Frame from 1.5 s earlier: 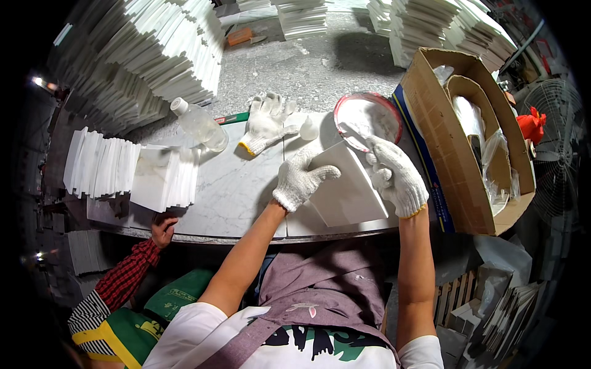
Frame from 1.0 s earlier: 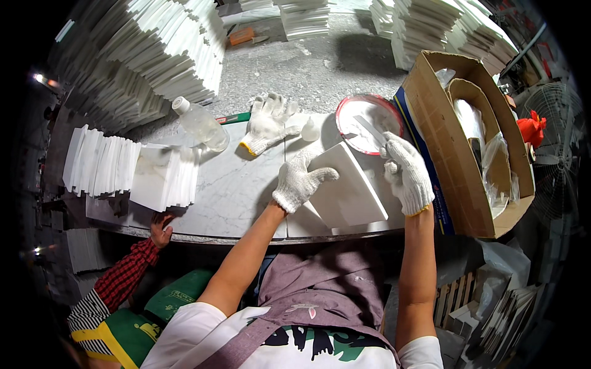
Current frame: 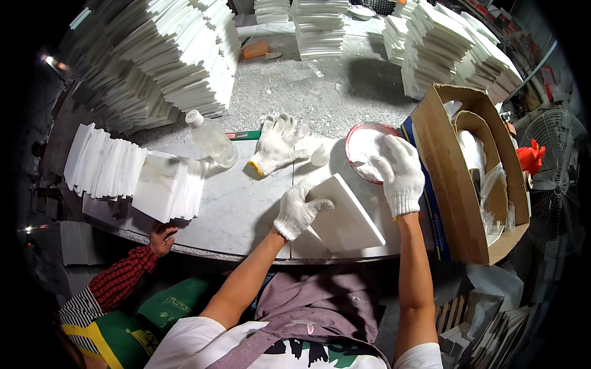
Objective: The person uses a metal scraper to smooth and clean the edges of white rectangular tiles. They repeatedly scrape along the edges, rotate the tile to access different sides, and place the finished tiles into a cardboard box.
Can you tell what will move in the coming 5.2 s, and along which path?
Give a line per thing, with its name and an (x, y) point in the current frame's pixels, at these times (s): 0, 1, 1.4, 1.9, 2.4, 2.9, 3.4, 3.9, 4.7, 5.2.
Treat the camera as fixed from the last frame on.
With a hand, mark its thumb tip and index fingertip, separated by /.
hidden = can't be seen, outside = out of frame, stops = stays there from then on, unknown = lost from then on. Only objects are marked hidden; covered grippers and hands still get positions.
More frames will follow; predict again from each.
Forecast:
white square tile: (344, 215) (343, 215) (360, 229) (369, 238) stops
small white squeeze bottle: (319, 156) (368, 148) (415, 210) (404, 221) stops
left hand: (335, 203)/(325, 191) (335, 203)/(321, 194) (351, 221)/(337, 206) (359, 225)/(345, 221) (359, 223)/(347, 215) (361, 222)/(346, 218) (360, 224)/(345, 217) (360, 224)/(344, 219) (357, 222)/(344, 216) (356, 221)/(344, 216)
right hand: (376, 158)/(390, 140) (365, 152)/(369, 135) (421, 216)/(423, 187) (412, 223)/(409, 200) (409, 217)/(405, 201) stops

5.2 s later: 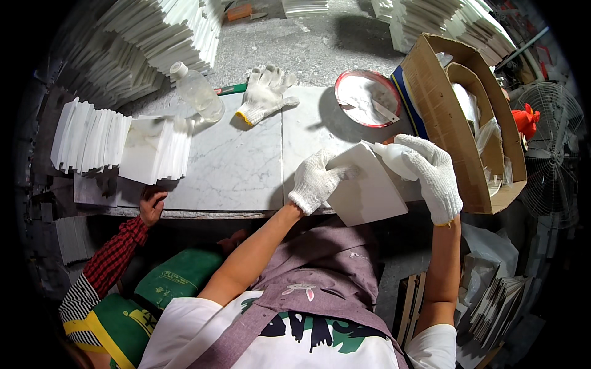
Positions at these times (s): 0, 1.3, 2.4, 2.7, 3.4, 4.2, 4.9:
white square tile: (365, 186) (296, 193) (326, 199) (325, 201) (337, 188) (356, 160) (359, 162)
small white squeeze bottle: (398, 159) (307, 118) stops
left hand: (350, 168)/(337, 165) (282, 172)/(271, 173) (315, 177)/(305, 175) (312, 181)/(303, 180) (325, 168)/(318, 166) (345, 139)/(339, 141) (348, 145)/(337, 144)
right hand: (405, 154)/(400, 141) (302, 123)/(310, 110) (395, 164)/(402, 151) (390, 123)/(402, 106) (392, 114)/(392, 110) (409, 133)/(404, 127) (405, 137)/(402, 127)

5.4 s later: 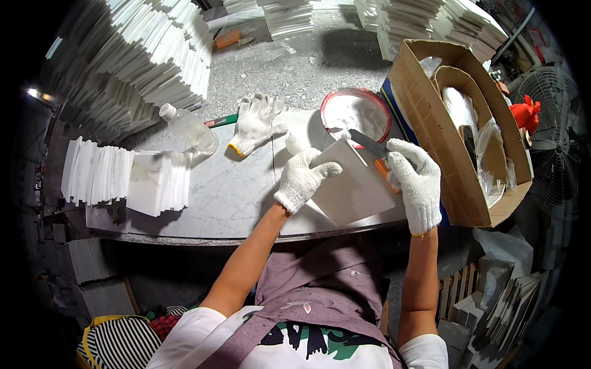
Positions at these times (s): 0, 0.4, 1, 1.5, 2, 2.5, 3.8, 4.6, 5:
white square tile: (351, 184) (348, 185) (341, 194) (344, 202) (331, 214) (308, 222) (318, 215) stops
flat metal scraper blade: (368, 143) (374, 137) (356, 148) (344, 150) (375, 119) hidden (367, 127) stops
small white squeeze bottle: (295, 143) (295, 143) (295, 143) (295, 143) (295, 143) (295, 143) (344, 186) (340, 187) (338, 186)
left hand: (338, 169)/(329, 167) (335, 171)/(328, 167) (327, 179)/(323, 169) (328, 186)/(328, 171) (317, 197)/(313, 192) (291, 208)/(288, 194) (301, 201)/(294, 192) (306, 203)/(298, 199) (305, 203)/(297, 200)
right hand: (392, 157)/(390, 146) (399, 151)/(397, 142) (383, 155)/(376, 149) (371, 157)/(361, 154) (394, 126)/(394, 120) (352, 143)/(364, 122) (362, 185)/(357, 157) (355, 179)/(350, 161) (354, 177)/(348, 160)

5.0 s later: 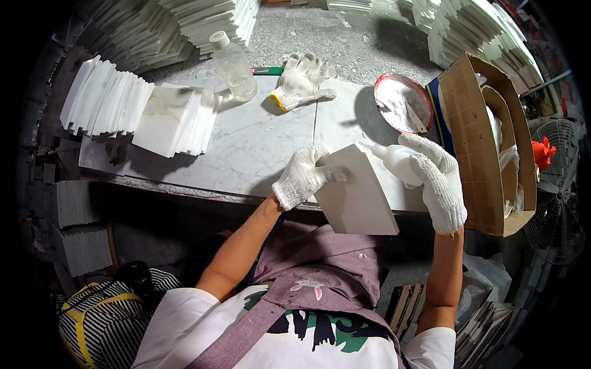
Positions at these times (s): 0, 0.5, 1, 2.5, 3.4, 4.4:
white square tile: (356, 192) (357, 193) (358, 194) (296, 179) (347, 176) (351, 194)
small white squeeze bottle: (400, 161) (399, 161) (400, 162) (335, 109) stops
left hand: (346, 173)/(335, 169) (346, 175)/(334, 170) (345, 173)/(337, 167) (293, 156)/(269, 159) (347, 186)/(330, 167) (346, 226)/(357, 207)
right hand: (411, 157)/(404, 141) (413, 156)/(405, 139) (412, 157)/(405, 140) (330, 121)/(342, 101) (350, 193)/(349, 180) (351, 232)/(337, 234)

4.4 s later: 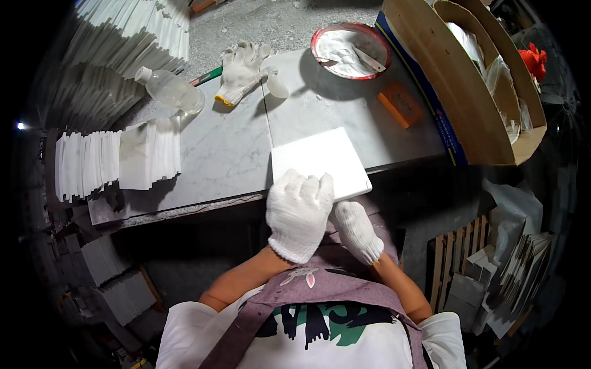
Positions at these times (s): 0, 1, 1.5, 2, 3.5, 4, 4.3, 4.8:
white square tile: (320, 164) (324, 152) (333, 161) (303, 141) (306, 62) (305, 54) (328, 35) (336, 136)
flat metal scraper blade: (368, 60) (368, 60) (368, 60) (368, 60) (368, 51) (356, 46) (390, 48) (425, 147)
left hand: (324, 199)/(326, 176) (344, 188)/(349, 169) (307, 160)/(293, 136) (278, 152)/(286, 143) (299, 68)/(297, 67) (302, 53)/(296, 51) (320, 63)/(315, 48) (313, 136)/(313, 127)
right hand: (335, 204)/(325, 210) (354, 189)/(343, 193) (342, 188)/(339, 187) (386, 108)/(388, 97) (390, 58)/(385, 54) (382, 53)/(376, 50) (407, 63)/(405, 58) (425, 171)/(418, 160)

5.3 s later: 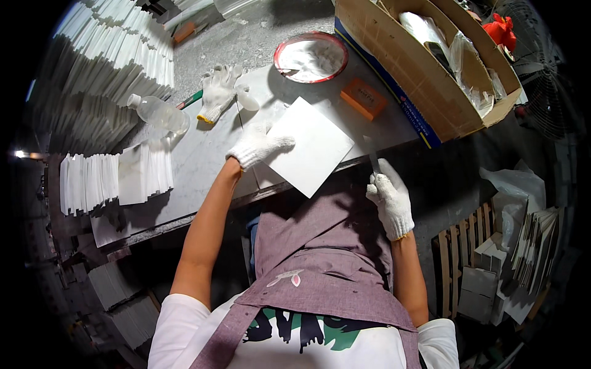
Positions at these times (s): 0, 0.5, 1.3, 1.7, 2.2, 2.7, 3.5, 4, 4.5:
white square tile: (306, 146) (304, 145) (313, 167) stops
flat metal scraper blade: (372, 155) (344, 166) (343, 147) (340, 151) (342, 152) (344, 149) (347, 157) (341, 155) (340, 150)
left hand: (291, 144)/(282, 140) (345, 168)/(339, 177) (322, 136)/(323, 122) (322, 136)/(322, 123) (322, 135)/(322, 123) (323, 134)/(322, 122) stops
right hand: (379, 175)/(377, 163) (363, 188)/(364, 172) (365, 154)/(357, 144) (362, 155)/(353, 146) (368, 160)/(354, 150) (368, 163)/(358, 150) (360, 179)/(356, 162) (355, 176)/(353, 161) (357, 169)/(351, 156)

